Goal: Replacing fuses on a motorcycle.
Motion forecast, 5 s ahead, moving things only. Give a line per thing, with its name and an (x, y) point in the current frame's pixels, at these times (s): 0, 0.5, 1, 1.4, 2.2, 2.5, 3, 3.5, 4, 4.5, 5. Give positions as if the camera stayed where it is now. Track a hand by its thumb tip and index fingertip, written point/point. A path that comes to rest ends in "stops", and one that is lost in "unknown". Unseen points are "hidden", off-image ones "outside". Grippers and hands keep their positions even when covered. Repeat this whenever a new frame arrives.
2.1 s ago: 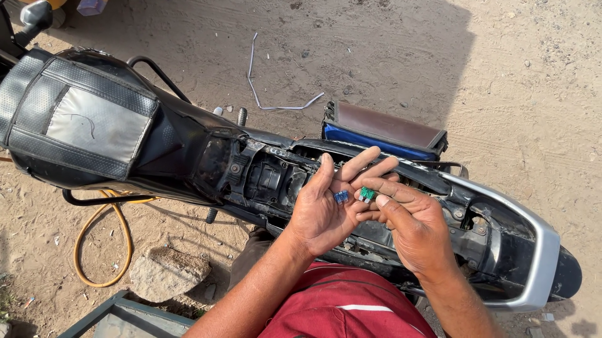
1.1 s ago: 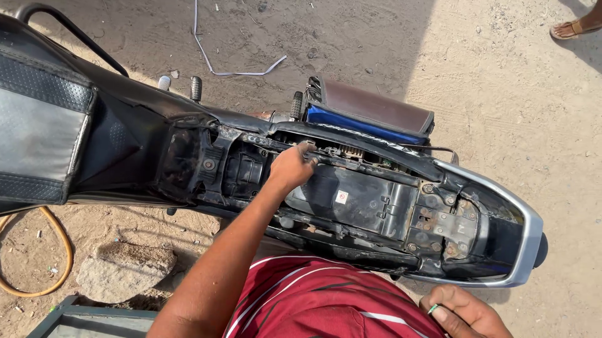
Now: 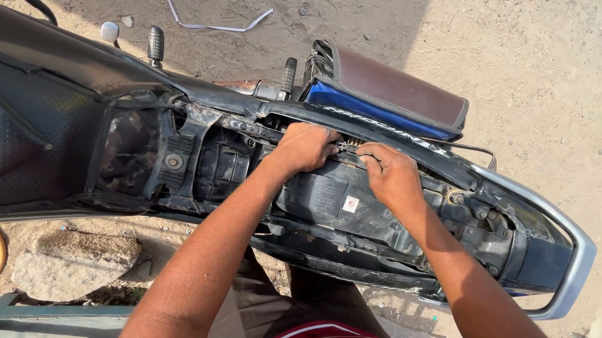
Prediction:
green blade fuse: hidden hidden (330, 150) (331, 150) (333, 150) (334, 147) (334, 147) (341, 147) (339, 148) (336, 149) (340, 149)
right hand: (361, 160)/(358, 149) (340, 152)/(334, 145) (339, 153)/(334, 144) (336, 154)/(331, 146) (338, 157)/(335, 144) (343, 158)/(339, 144) (349, 167)/(341, 151) (348, 172)/(351, 148) (339, 156)/(345, 145) (342, 156)/(345, 146) (346, 153)/(344, 146)

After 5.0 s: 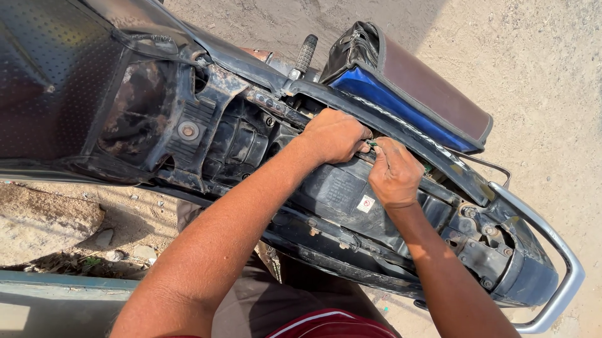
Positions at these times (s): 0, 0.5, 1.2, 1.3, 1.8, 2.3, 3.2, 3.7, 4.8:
left hand: (366, 150)/(364, 140) (356, 151)/(363, 141) (357, 148)/(365, 140) (356, 148)/(364, 140) (352, 147)/(364, 140) (355, 146)/(363, 138) (350, 147)/(360, 140) (360, 145)/(364, 136) (351, 146)/(364, 138)
right hand: (376, 148)/(377, 141) (379, 148)/(382, 140) (375, 149)/(378, 140) (372, 148)/(375, 141) (372, 149)/(375, 142) (369, 151)/(372, 143) (371, 169)/(365, 148) (377, 153)/(379, 143) (390, 173)/(392, 159)

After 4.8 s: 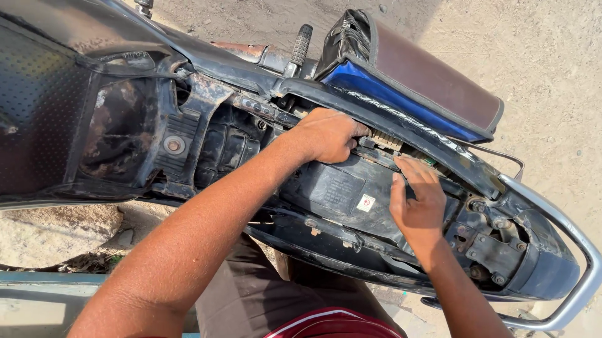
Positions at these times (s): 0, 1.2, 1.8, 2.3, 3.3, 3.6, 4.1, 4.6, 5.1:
left hand: (351, 146)/(365, 136) (320, 152)/(325, 139) (319, 151)/(324, 139) (322, 153)/(326, 140) (339, 142)/(344, 138) outside/(574, 266) outside outside (393, 292)/(387, 283)
right hand: (393, 174)/(395, 159) (350, 132)/(350, 114) (349, 131)/(349, 119) (357, 133)/(357, 121) (364, 152)/(365, 122) (359, 159)/(365, 122) (353, 153)/(354, 127) (357, 159)/(357, 133) (354, 162)/(358, 129)

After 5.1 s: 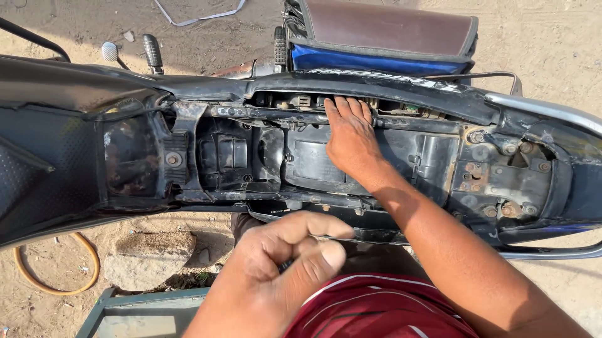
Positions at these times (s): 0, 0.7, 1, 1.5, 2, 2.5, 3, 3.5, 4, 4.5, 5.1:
left hand: (321, 236)/(331, 231) (314, 119)/(303, 85) (307, 116)/(304, 91) (262, 162)/(262, 145) (251, 171)/(259, 166) (255, 175)/(265, 175) (299, 204)/(305, 203) (296, 219)/(303, 213) (322, 189)/(326, 181) (409, 130)/(402, 108) (400, 138)/(411, 105)
right hand: (336, 131)/(329, 97) (358, 172)/(355, 143) (361, 189)/(358, 168) (329, 127)/(326, 91) (324, 134)/(323, 98) (333, 162)/(331, 135) (438, 150)/(445, 115) (420, 146)/(444, 107) (439, 138)/(439, 111) (451, 159)/(457, 131) (438, 142)/(436, 113)

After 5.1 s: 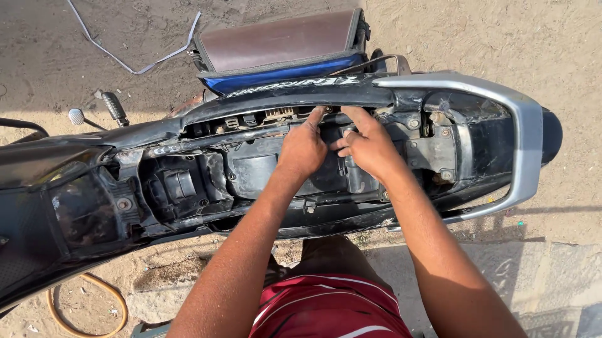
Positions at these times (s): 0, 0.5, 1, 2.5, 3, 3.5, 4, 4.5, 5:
blue blade fuse: hidden hidden hidden (270, 214) (285, 231) hidden hidden hidden hidden
left hand: (319, 138)/(322, 104) (322, 130)/(315, 106) (316, 127)/(306, 100) (250, 192)/(269, 185) (283, 214)/(290, 203) (299, 188)/(304, 179) (342, 164)/(344, 159) (338, 202)/(338, 186) (349, 182)/(347, 177)
right hand: (345, 135)/(340, 107) (345, 135)/(339, 104) (337, 134)/(332, 104) (381, 254)/(377, 243) (352, 175)/(349, 142) (355, 180)/(343, 144) (354, 179)/(338, 147) stops

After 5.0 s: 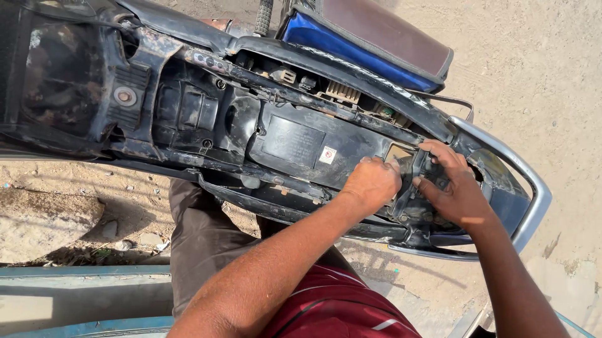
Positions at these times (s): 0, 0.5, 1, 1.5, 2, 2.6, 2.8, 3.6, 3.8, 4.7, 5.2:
black hinged compartment lid: (408, 184) (412, 182) (411, 182) (406, 182) (407, 183) (407, 182) (408, 183) (399, 175) (398, 176) (392, 168) (409, 186)
left hand: (387, 180)/(385, 175) (396, 161)/(394, 161) (393, 157)/(391, 150) (383, 157)/(386, 143) (389, 158)/(389, 154) (391, 158)/(384, 150) (395, 161)/(385, 150) (347, 116)/(363, 130) (338, 112)/(357, 124) (332, 111)/(360, 122) (341, 142)/(355, 135)
right hand: (415, 183)/(420, 147) (422, 184)/(432, 147) (428, 186)/(440, 150) (423, 186)/(434, 151) (424, 186)/(436, 151) (423, 186)/(433, 151) (422, 185)/(431, 151) (393, 193)/(409, 159) (389, 192)/(408, 157) (389, 177)/(411, 147) (418, 191)/(424, 152)

